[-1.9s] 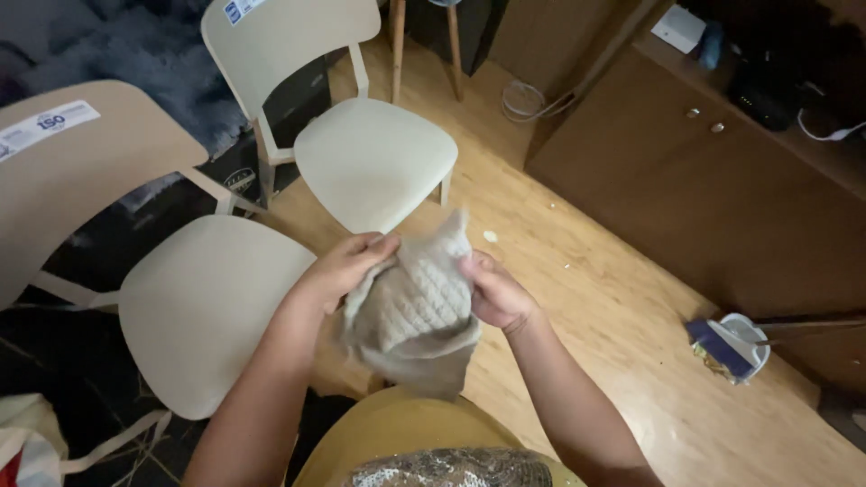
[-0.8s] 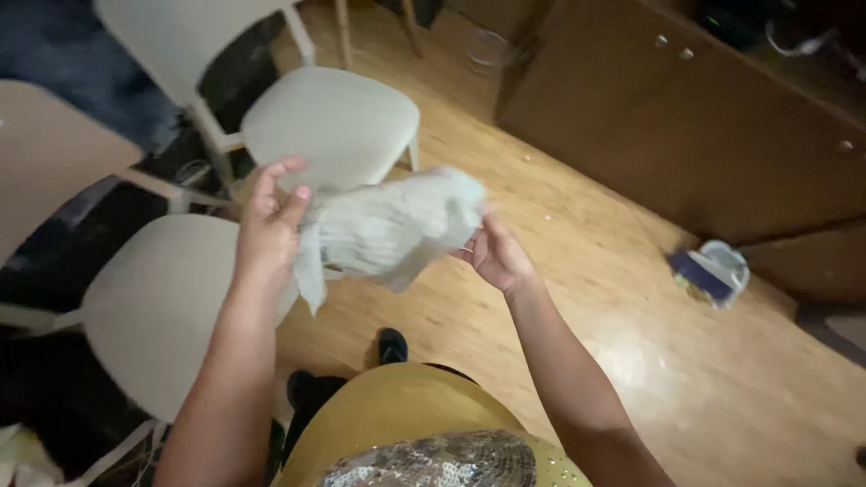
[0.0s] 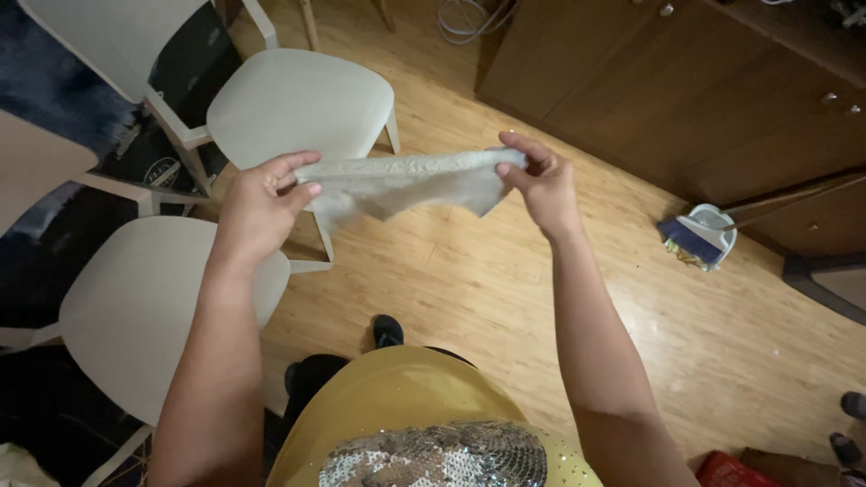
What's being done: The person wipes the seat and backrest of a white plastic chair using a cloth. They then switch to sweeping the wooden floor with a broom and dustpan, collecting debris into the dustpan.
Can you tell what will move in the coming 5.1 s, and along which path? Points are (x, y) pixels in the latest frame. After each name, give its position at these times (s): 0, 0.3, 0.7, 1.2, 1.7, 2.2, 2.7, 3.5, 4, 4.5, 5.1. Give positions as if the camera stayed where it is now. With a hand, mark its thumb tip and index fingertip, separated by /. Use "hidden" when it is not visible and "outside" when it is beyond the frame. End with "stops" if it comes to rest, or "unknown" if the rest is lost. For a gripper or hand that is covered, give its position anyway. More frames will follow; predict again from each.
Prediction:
grey cleaning cloth: (410, 183) (407, 172) (401, 132) (407, 119) (371, 168) (411, 219) (449, 130) (569, 76) outside outside outside
left hand: (311, 194)/(316, 154) (307, 171)/(312, 144) (291, 78)/(301, 59) (306, 94)/(294, 50) (337, 112)/(336, 104) (435, 160)/(432, 155) (453, 90)/(461, 84) (567, 49)/(568, 47) outside outside outside
right hand: (495, 175)/(505, 138) (500, 154)/(506, 130) (541, 93)/(533, 83) (515, 125)/(528, 91) (421, 276)/(434, 274) (450, 222)/(435, 211) (480, 118)/(460, 95) (596, 81)/(602, 77) (630, 1)/(640, 3) outside outside

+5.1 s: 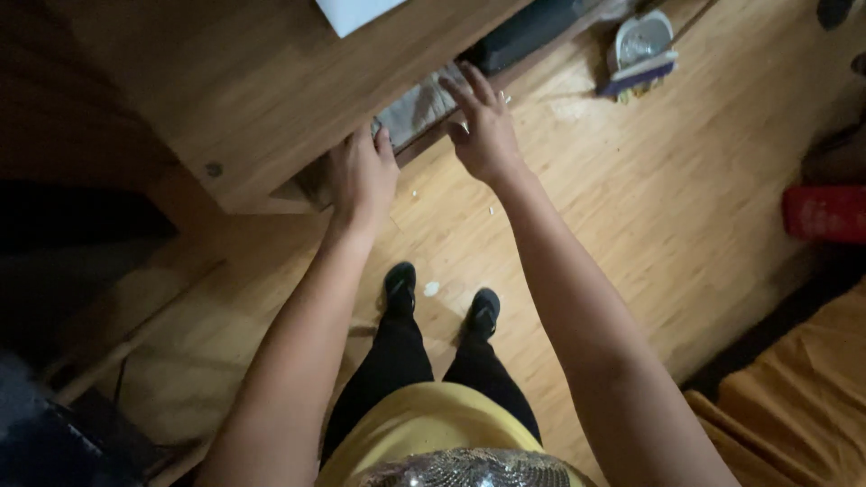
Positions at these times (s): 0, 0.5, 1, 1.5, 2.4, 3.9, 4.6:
grey cleaning cloth: (417, 111) (413, 92) stops
broom with blue bristles: (640, 74) (640, 74) (640, 74) (640, 74) (642, 72) (606, 102) (557, 177)
white long-handled dustpan with trash: (641, 42) (641, 42) (641, 42) (641, 42) (641, 42) (601, 100) (553, 165)
left hand: (386, 134)/(375, 116) (493, 170)/(499, 160) (636, 128)/(633, 126) (723, 42)/(714, 50) outside (742, 73)/(721, 79) (710, 287)/(702, 285)
right hand: (459, 127)/(446, 75) (545, 187)/(552, 157) (680, 163)/(692, 146) (751, 97)/(765, 87) outside (705, 74)/(699, 63) (663, 145)/(666, 141)

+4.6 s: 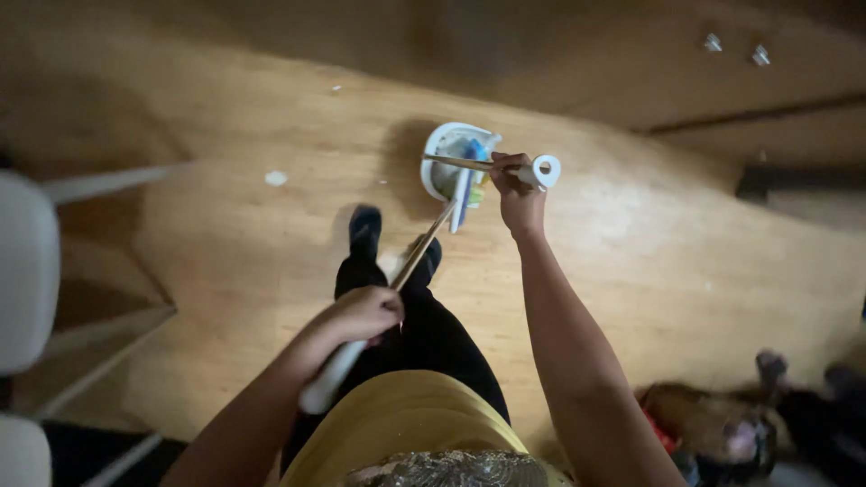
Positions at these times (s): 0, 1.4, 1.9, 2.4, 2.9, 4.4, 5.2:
broom with blue bristles: (464, 189) (123, 94) (208, 108) (200, 87) (103, 68) (299, 102) (372, 123)
white long-handled dustpan with trash: (453, 160) (259, 193) (278, 161) (326, 172) (240, 146) (387, 143) (415, 162)
left hand: (396, 323)/(402, 323) (130, 221)/(122, 221) (198, 249)/(194, 244) (250, 289)/(237, 275) (161, 228)/(149, 225) (340, 244)/(336, 236) (387, 266)/(385, 271)
right hand: (489, 171)/(493, 169) (335, 249)/(331, 240) (362, 227)/(357, 224) (387, 208)/(376, 201) (308, 165)/(306, 165) (483, 147)/(483, 140) (522, 160)/(529, 144)

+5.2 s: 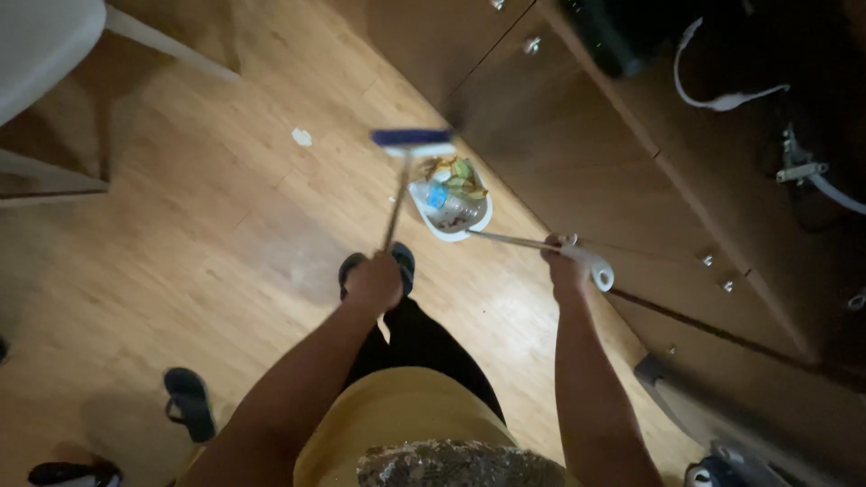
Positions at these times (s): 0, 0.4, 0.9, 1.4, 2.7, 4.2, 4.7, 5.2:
broom with blue bristles: (411, 143) (399, 162) (329, 204) (459, 222) (462, 216) (444, 244) (495, 264) (509, 231)
white long-handled dustpan with trash: (452, 199) (447, 216) (467, 261) (480, 271) (531, 287) (521, 295) (531, 291) (532, 288)
left hand: (388, 268)/(380, 272) (311, 316)/(310, 305) (358, 326)/(351, 331) (385, 359)/(375, 354) (457, 336)/(438, 330) (441, 378)/(427, 366) (462, 392)/(460, 397) (456, 366)/(445, 356)
right hand: (536, 249)/(547, 241) (535, 261)/(556, 251) (547, 292)/(555, 281) (593, 296)/(589, 287) (616, 339)/(630, 335) (615, 334)/(625, 326) (618, 341)/(633, 332) (625, 341)/(637, 333)

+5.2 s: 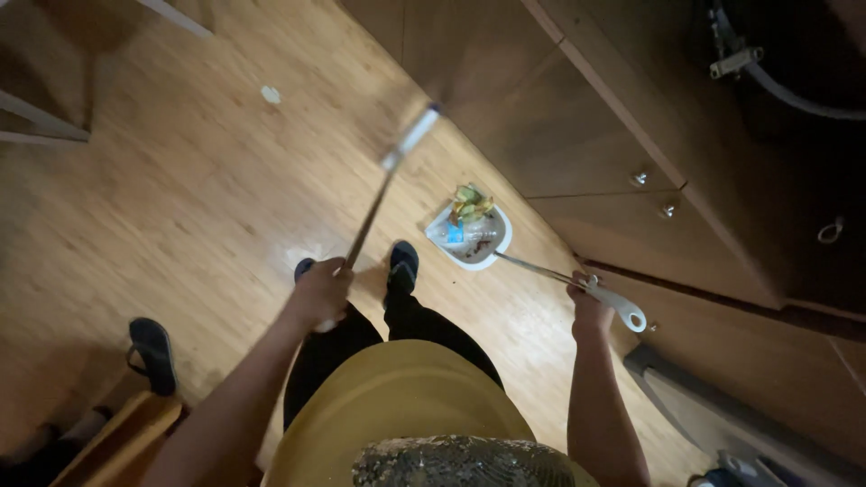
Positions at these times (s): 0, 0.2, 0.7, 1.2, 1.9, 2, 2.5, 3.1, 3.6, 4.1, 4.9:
broom with blue bristles: (411, 137) (376, 149) (365, 100) (209, 12) outside outside outside outside outside outside outside
white long-handled dustpan with trash: (470, 229) (460, 221) (431, 196) (351, 138) (286, 80) (283, 67) outside outside outside outside outside
left hand: (350, 277)/(345, 272) (366, 286)/(356, 275) (321, 248)/(316, 249) (180, 198)/(184, 197) (141, 157)/(150, 160) (149, 145)/(154, 149) (115, 31)/(126, 43) outside outside outside (100, 99)/(117, 109)
right hand: (566, 285)/(580, 277) (555, 271)/(569, 261) (506, 232)/(517, 225) (436, 174)/(449, 169) (362, 105)/(375, 93) (349, 88)/(365, 79) (319, 18)/(335, 9) outside outside outside (292, 22)/(301, 15)

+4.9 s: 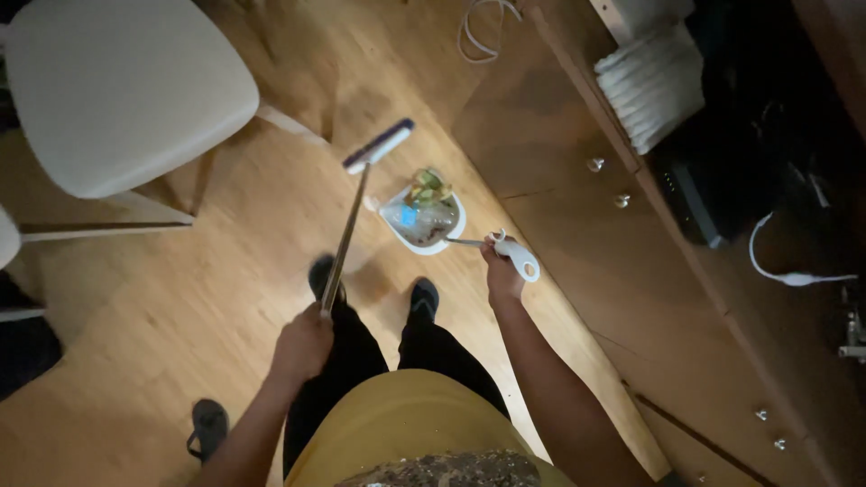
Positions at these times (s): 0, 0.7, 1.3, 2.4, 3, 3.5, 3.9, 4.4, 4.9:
broom with blue bristles: (377, 146) (176, 228) (216, 199) (370, 181) (379, 185) (398, 200) (417, 241) (420, 268) (429, 264)
white long-handled dustpan with trash: (425, 214) (340, 243) (354, 256) (479, 339) (483, 336) (480, 338) (482, 348) (480, 359) (478, 366)
left hand: (328, 318)/(322, 309) (191, 311)/(192, 304) (250, 270)/(239, 267) (339, 274)/(340, 279) (354, 307)/(344, 301) (326, 315)/(315, 324) (365, 364)/(358, 359) (366, 377)/(360, 374) (364, 370)/(358, 367)
right hand: (479, 248)/(487, 243) (428, 309)/(439, 301) (422, 337)/(434, 331) (535, 407)/(547, 402) (544, 404)/(555, 399) (547, 405)/(557, 400) (550, 408)/(558, 403) (540, 413)/(550, 407) (550, 413)/(559, 407)

